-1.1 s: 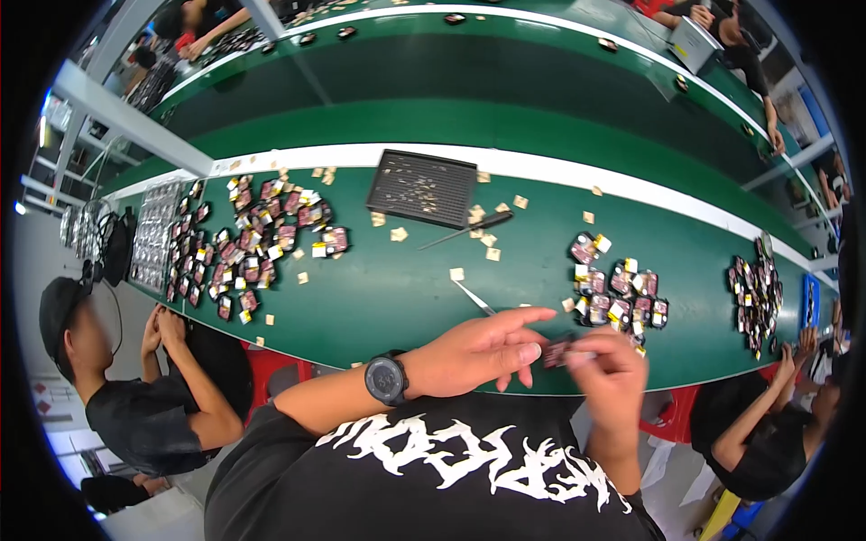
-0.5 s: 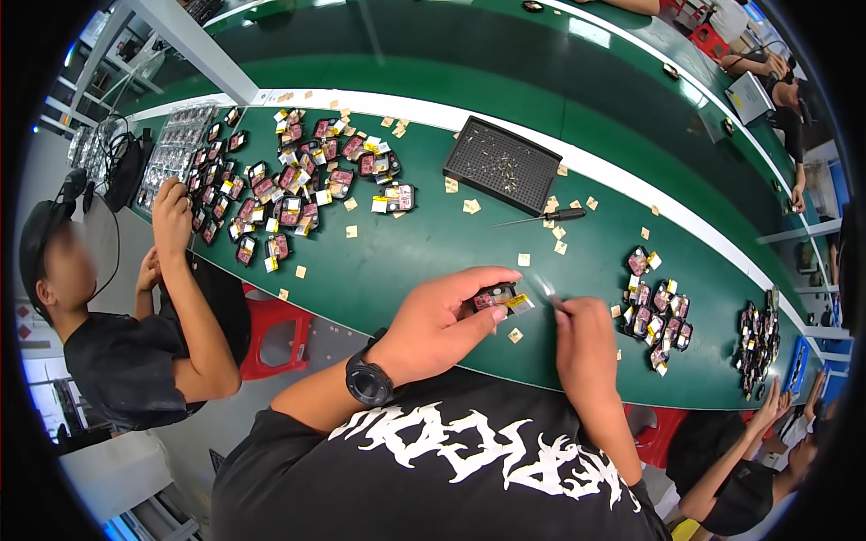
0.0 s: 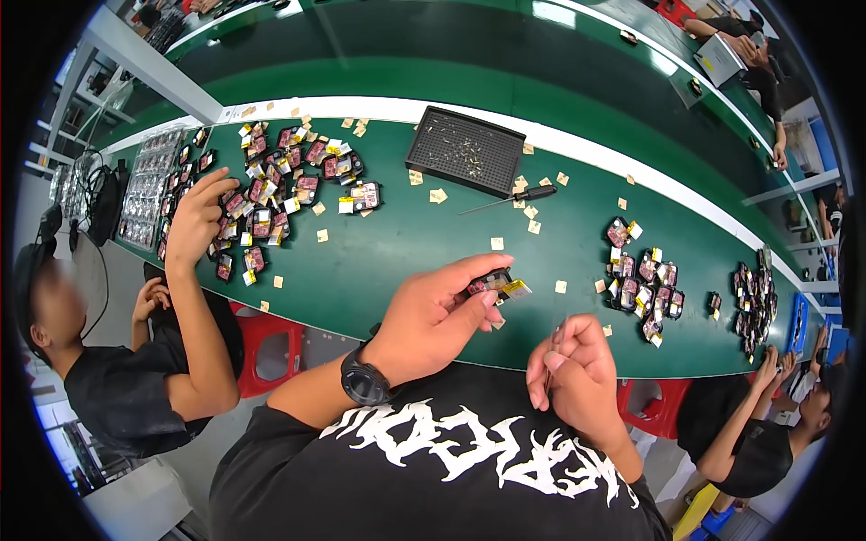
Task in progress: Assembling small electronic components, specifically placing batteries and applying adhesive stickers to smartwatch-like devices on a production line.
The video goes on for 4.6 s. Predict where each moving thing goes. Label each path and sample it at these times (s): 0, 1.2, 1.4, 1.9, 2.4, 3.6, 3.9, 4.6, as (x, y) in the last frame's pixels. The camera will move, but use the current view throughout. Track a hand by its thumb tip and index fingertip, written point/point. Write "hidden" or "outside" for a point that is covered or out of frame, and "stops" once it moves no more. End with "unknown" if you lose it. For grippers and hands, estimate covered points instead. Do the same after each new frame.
small black device with pink board: (491, 284) (509, 302) (513, 303) (512, 304) (513, 312) (516, 323) (513, 326) (513, 333)
metal tweezers: (558, 331) (532, 332) (534, 326) (568, 319) (553, 348) (555, 312) (555, 318) hidden
left hand: (493, 299)/(506, 260) (502, 309)/(522, 276) (508, 310)/(527, 279) (508, 316)/(526, 280) (505, 324)/(526, 292) (501, 330)/(538, 296) (504, 337)/(533, 308) (500, 347)/(533, 311)
right hand: (551, 352)/(560, 338) (531, 339)/(543, 338) (538, 342)/(542, 334) (552, 347)/(567, 317) (540, 333)/(541, 314) (522, 328)/(528, 324) (526, 333)/(524, 325) (527, 344)/(530, 327)

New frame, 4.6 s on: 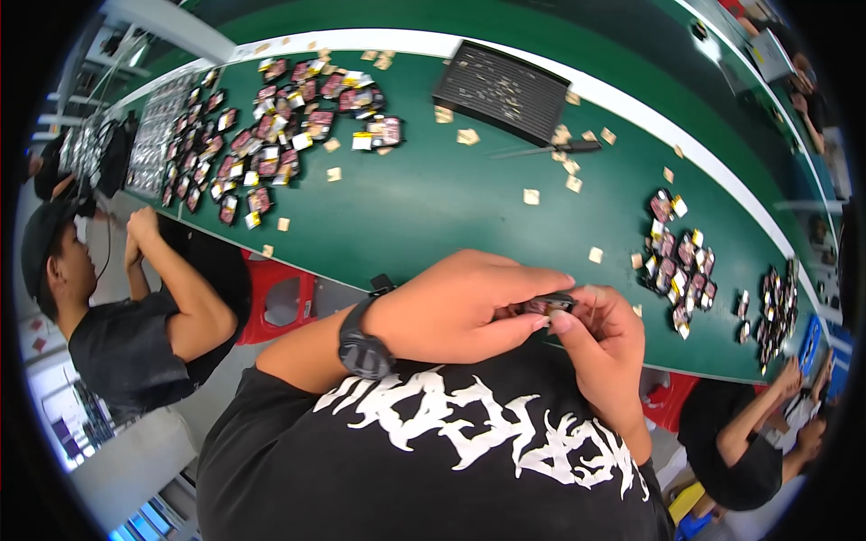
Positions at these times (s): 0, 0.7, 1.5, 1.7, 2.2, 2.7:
small black device with pink board: (544, 304) (214, 149) (217, 141) stops
metal tweezers: hidden hidden hidden hidden (613, 304) (597, 281)
small black device with pink board: hidden hidden (634, 303) (555, 273) (522, 246) (524, 255)
left hand: (527, 318)/(569, 281) (219, 149)/(213, 151) (578, 305)/(588, 245) (564, 286)/(579, 252) (518, 257)/(538, 224) (527, 267)/(538, 243)
right hand: (557, 318)/(563, 299) (739, 321)/(747, 319) (616, 325)/(648, 292) (581, 306)/(601, 277) (623, 277)/(604, 333) (578, 290)/(574, 290)

